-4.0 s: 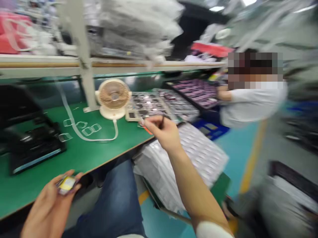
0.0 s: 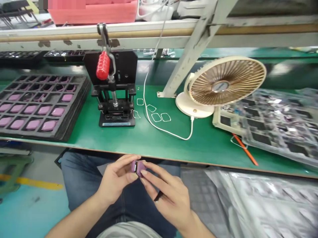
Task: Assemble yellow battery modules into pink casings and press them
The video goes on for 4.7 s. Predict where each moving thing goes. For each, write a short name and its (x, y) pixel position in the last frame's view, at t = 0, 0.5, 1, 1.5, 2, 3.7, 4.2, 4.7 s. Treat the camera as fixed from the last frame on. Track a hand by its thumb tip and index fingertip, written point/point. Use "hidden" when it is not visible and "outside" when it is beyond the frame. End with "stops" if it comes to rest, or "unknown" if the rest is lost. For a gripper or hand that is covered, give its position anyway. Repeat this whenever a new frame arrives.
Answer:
black tweezers: (158, 196) (146, 195) (148, 180) (150, 165) (140, 160) (147, 144) (114, 113) (54, 56)
pink casing with yellow battery: (135, 167) (132, 168) (132, 168) (137, 170) (127, 166) hidden hidden hidden
pink back cover: (141, 168) (135, 169) (132, 167) (138, 170) (127, 166) hidden hidden hidden
closed pink casing: hidden hidden hidden hidden hidden (139, 132) (52, 96) (67, 98)
left hand: (137, 175)/(136, 157) (133, 177)/(132, 158) (127, 164)/(128, 155) (138, 177)/(139, 162) (120, 162)/(129, 162) (116, 116)/(124, 112) (124, 122)/(125, 111) unknown
right hand: (146, 179)/(141, 173) (144, 180)/(135, 170) (134, 173)/(134, 167) (141, 165)/(139, 176) (129, 158)/(130, 174) (136, 138)/(132, 129) (45, 103)/(48, 96) (17, 45)/(38, 54)

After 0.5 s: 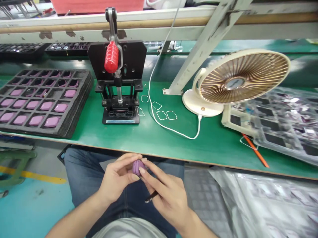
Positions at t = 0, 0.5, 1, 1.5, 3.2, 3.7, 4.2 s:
black tweezers: (152, 196) (154, 180) (157, 165) (146, 159) (153, 143) (120, 110) (56, 45)
pink back cover: (141, 168) (138, 166) (143, 169) (133, 165) hidden hidden hidden
closed pink casing: hidden hidden hidden hidden (144, 130) (54, 91) (69, 94)
left hand: (138, 177)/(137, 157) (132, 164)/(133, 154) (144, 177)/(145, 162) (125, 161)/(135, 161) (120, 113)/(129, 109) (128, 120)/(130, 109) unknown
right hand: (149, 180)/(140, 170) (139, 172)/(139, 166) (147, 165)/(145, 176) (135, 158)/(135, 174) (142, 137)/(137, 127) (47, 99)/(50, 92) (14, 32)/(38, 44)

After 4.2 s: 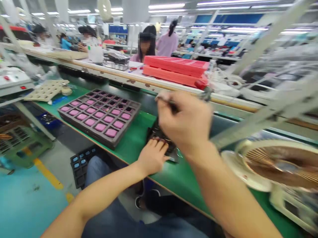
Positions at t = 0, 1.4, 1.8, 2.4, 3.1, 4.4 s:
black tweezers: (172, 106) hidden hidden (175, 208) (176, 197) (168, 221)
pink casing with yellow battery: hidden hidden (124, 127) (163, 183) (157, 186) (154, 185)

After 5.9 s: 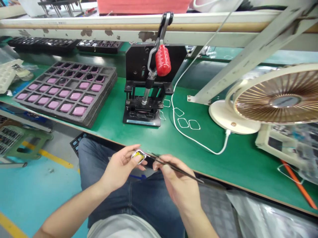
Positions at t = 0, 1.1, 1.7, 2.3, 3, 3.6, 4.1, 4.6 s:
black tweezers: (175, 168) (167, 189) (166, 189) (165, 185) (165, 190) (233, 123) outside outside
pink casing with yellow battery: (139, 156) (137, 158) (137, 158) (138, 158) (139, 159) (142, 159) (142, 171) (150, 179)
white square liner ring: hidden hidden hidden hidden hidden (198, 116) (186, 116) (186, 116)
left hand: (143, 156)/(142, 146) (143, 159)/(141, 154) (143, 159)/(140, 154) (144, 157)/(141, 151) (143, 159)/(142, 150) (144, 159)/(143, 149) (146, 173)/(143, 163) (159, 184)/(151, 173)
right hand: (166, 164)/(160, 158) (147, 169)/(142, 163) (146, 169)/(141, 164) (146, 167)/(142, 161) (148, 167)/(144, 163) (209, 112)/(204, 118) outside outside

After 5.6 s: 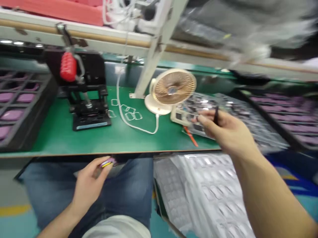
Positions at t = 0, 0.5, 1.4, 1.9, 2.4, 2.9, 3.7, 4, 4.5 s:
black tweezers: (216, 116) (175, 139) (106, 176) (119, 161) (211, 181) (232, 173) (117, 183) (119, 176) (116, 183)
pink casing with yellow battery: (107, 163) (99, 169) (99, 165) (108, 173) (116, 181) (121, 181) (96, 167) (97, 169) (97, 172)
left hand: (112, 168)/(109, 159) (101, 169)/(105, 162) (101, 167)/(102, 157) (106, 168)/(110, 163) (119, 181)/(118, 176) (127, 180)/(124, 173) (96, 172)/(97, 158) (97, 175)/(96, 160) (98, 181)/(95, 163)
right hand: (182, 124)/(181, 124) (111, 165)/(101, 166) (110, 166)/(99, 161) (108, 164)/(106, 160) (201, 170)/(199, 183) (229, 172)/(234, 177) (108, 173)/(103, 168) (105, 177)/(103, 171) (104, 180)/(100, 172)

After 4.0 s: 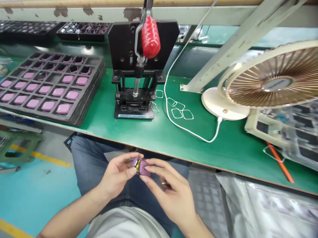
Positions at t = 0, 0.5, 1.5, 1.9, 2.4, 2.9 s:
black tweezers: (164, 183) (161, 190) (150, 190) (145, 184) (154, 153) outside
pink casing with yellow battery: (137, 164) (138, 168) (139, 164) (137, 166) (133, 157) (135, 115)
pink back cover: (144, 168) (142, 169) (141, 164) (138, 166) (134, 157) (135, 114)
red-handled press lever: (151, 38) (151, 38) (151, 38) (151, 38) (151, 38) outside
left hand: (137, 171)/(136, 155) (140, 179)/(137, 158) (139, 172)/(137, 156) (136, 165)/(134, 155) (125, 152)/(136, 147) (135, 116)/(137, 111)
right hand: (145, 176)/(144, 169) (144, 179)/(142, 170) (145, 173)/(139, 167) (138, 173)/(140, 175) (144, 142)/(145, 159) outside

